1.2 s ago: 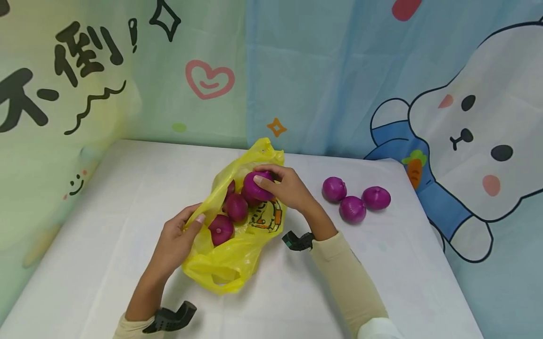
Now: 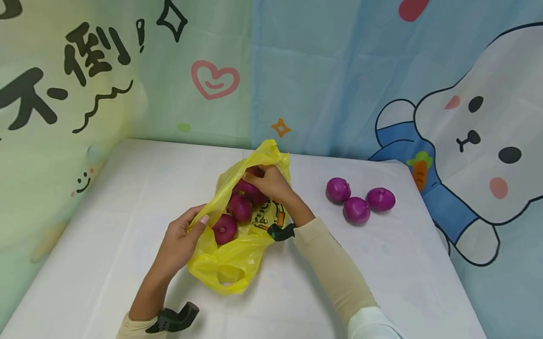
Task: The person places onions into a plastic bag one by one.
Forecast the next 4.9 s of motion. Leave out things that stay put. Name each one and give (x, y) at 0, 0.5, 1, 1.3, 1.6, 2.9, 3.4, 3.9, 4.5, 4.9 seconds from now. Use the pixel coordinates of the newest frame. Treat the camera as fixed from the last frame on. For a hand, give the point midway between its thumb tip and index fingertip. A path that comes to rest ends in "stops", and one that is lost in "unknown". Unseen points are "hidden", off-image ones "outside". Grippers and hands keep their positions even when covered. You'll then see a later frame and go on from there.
left hand: (219, 211) (219, 212) (213, 212) (213, 210) (211, 212) (206, 213) (207, 212) stops
right hand: (254, 171) (250, 176) (254, 177) (256, 179) (266, 178) (339, 190) (367, 193) (366, 200) (358, 205) (357, 208)

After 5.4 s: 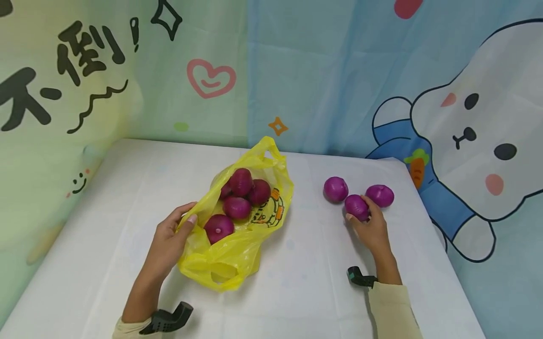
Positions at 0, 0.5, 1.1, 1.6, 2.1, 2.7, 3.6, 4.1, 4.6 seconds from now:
purple onion: (356, 208) (361, 193) (339, 187) (310, 182) (275, 179) (252, 184) (230, 183) (226, 187) (217, 200)
right hand: (359, 203) (364, 192) (345, 186) (316, 181) (283, 178) (260, 179) (230, 183) (227, 186) (232, 188)

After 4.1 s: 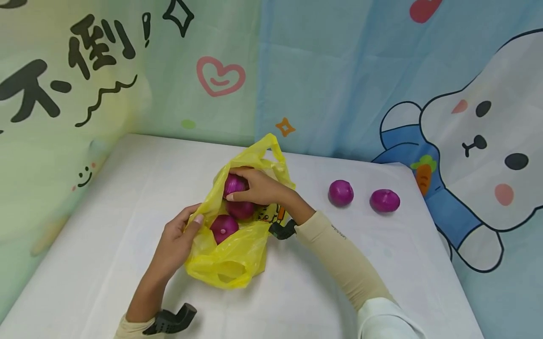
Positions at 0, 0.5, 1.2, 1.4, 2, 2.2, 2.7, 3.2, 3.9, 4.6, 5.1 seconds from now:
purple onion: (235, 187) (226, 200) (217, 209) stops
purple onion: (340, 193) (340, 193) (340, 193) (340, 193) (340, 193) (340, 193) (340, 193) (340, 193) (332, 186) (298, 181) (267, 192)
left hand: (214, 211) (213, 210) (212, 211) (210, 210) (202, 209) (203, 208) (202, 208) (199, 206) (204, 206) stops
right hand: (234, 186) (238, 188) (253, 176) (268, 166) (319, 169) (336, 172) (352, 176) (345, 188) (339, 184) (308, 180) (276, 186)

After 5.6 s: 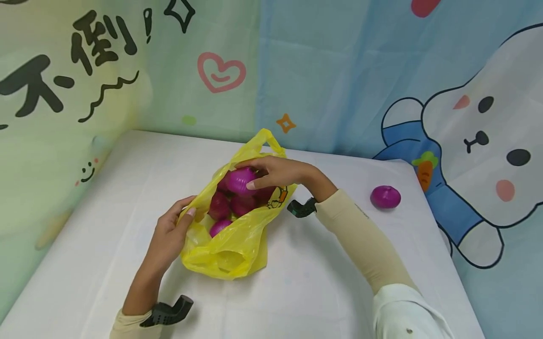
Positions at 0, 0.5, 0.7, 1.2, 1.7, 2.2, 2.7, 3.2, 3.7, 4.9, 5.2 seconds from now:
purple onion: (243, 182) (231, 177) (230, 176) (231, 185) stops
purple onion: (385, 197) (385, 197) (385, 197) (385, 197) (385, 197) (385, 197) (385, 197) (385, 197) (385, 197) (362, 188) (349, 180)
right hand: (251, 176) (238, 176) (237, 174) (241, 170) (252, 176) (288, 169) (336, 166) (389, 173) (397, 188) (370, 186) (356, 179)

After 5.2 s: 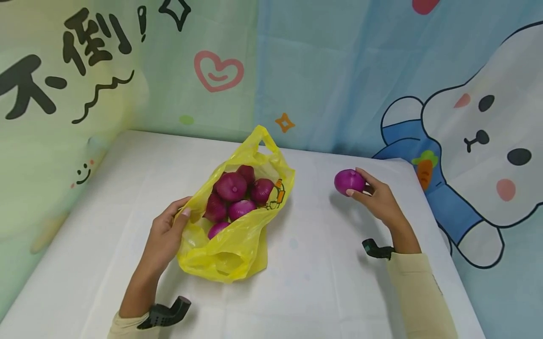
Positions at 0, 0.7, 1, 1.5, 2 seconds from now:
purple onion: (350, 183) (302, 176) (271, 181) (244, 178) (232, 177)
right hand: (356, 180) (314, 174) (284, 175) (256, 172) (238, 171)

